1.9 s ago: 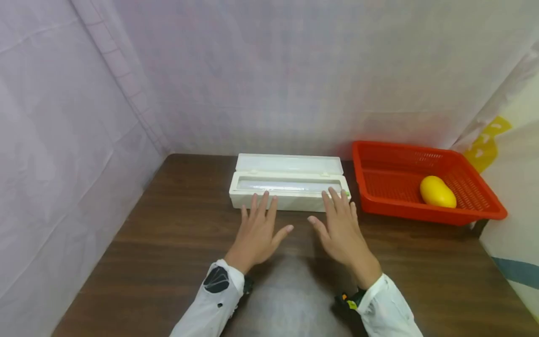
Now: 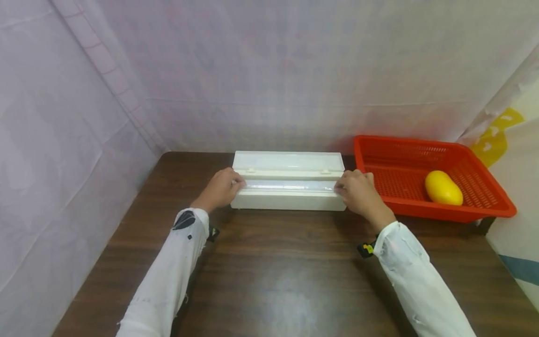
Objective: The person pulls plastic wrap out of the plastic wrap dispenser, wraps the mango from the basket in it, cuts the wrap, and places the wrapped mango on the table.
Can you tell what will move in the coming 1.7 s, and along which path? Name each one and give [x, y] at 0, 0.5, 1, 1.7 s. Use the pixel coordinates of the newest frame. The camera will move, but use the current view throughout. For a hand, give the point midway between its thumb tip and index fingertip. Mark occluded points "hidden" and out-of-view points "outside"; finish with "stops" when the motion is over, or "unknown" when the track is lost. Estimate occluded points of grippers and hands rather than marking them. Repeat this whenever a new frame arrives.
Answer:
left hand: [243, 183] [243, 176] stops
right hand: [333, 190] [334, 180] [333, 173] [328, 173]

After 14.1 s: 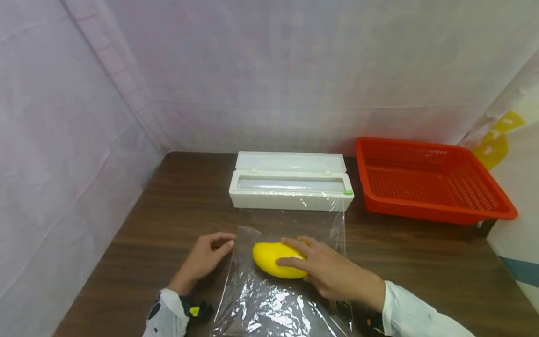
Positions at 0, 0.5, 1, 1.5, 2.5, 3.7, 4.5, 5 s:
clear plastic wrap sheet: [286, 278] [286, 278] [286, 278] [286, 278] [289, 277] [285, 251] stops
left hand: [233, 240] [234, 239] [258, 256] [266, 260] [273, 263] [273, 264] [273, 264] [268, 259]
right hand: [290, 270] [289, 273] [289, 275] [335, 309] [345, 328] [299, 240] [295, 253] [294, 260]

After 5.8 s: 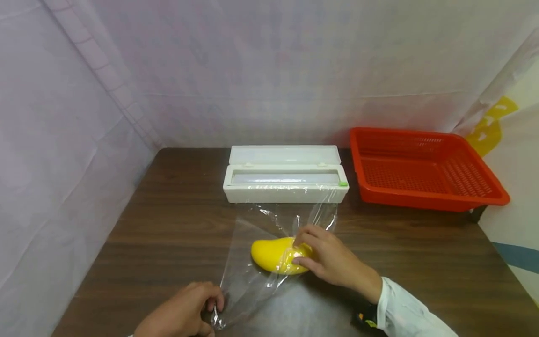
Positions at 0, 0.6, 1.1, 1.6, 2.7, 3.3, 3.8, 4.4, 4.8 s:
yellow mango: [281, 256] [281, 255] [282, 255] [281, 257] [280, 257] [283, 256] [286, 251] [290, 242] [291, 240]
clear plastic wrap sheet: [275, 246] [275, 246] [284, 237] [284, 234] [285, 231] [283, 228] [283, 223] [284, 218] [284, 214]
left hand: [215, 323] [218, 311] [266, 261] [290, 232] [273, 236] [270, 257] [275, 246] [291, 244] [290, 241]
right hand: [292, 254] [291, 253] [290, 254] [289, 254] [288, 255] [291, 258] [293, 249] [292, 236] [288, 236]

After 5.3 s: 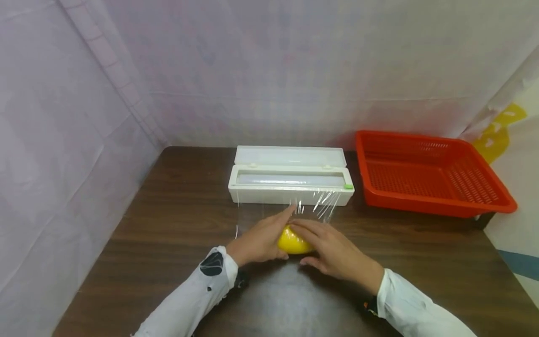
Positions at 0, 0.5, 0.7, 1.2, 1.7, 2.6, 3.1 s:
yellow mango: [294, 239] [292, 230] [294, 226] [294, 223] [292, 220] [289, 215] [292, 212]
clear plastic wrap sheet: [291, 215] [292, 213] [292, 212] [293, 210] [291, 207] stops
left hand: [290, 228] [289, 227] [288, 228] [285, 221] [286, 219] [284, 213] [284, 212]
right hand: [293, 242] [292, 229] [294, 223] [293, 219] [290, 224] [293, 217] [292, 212]

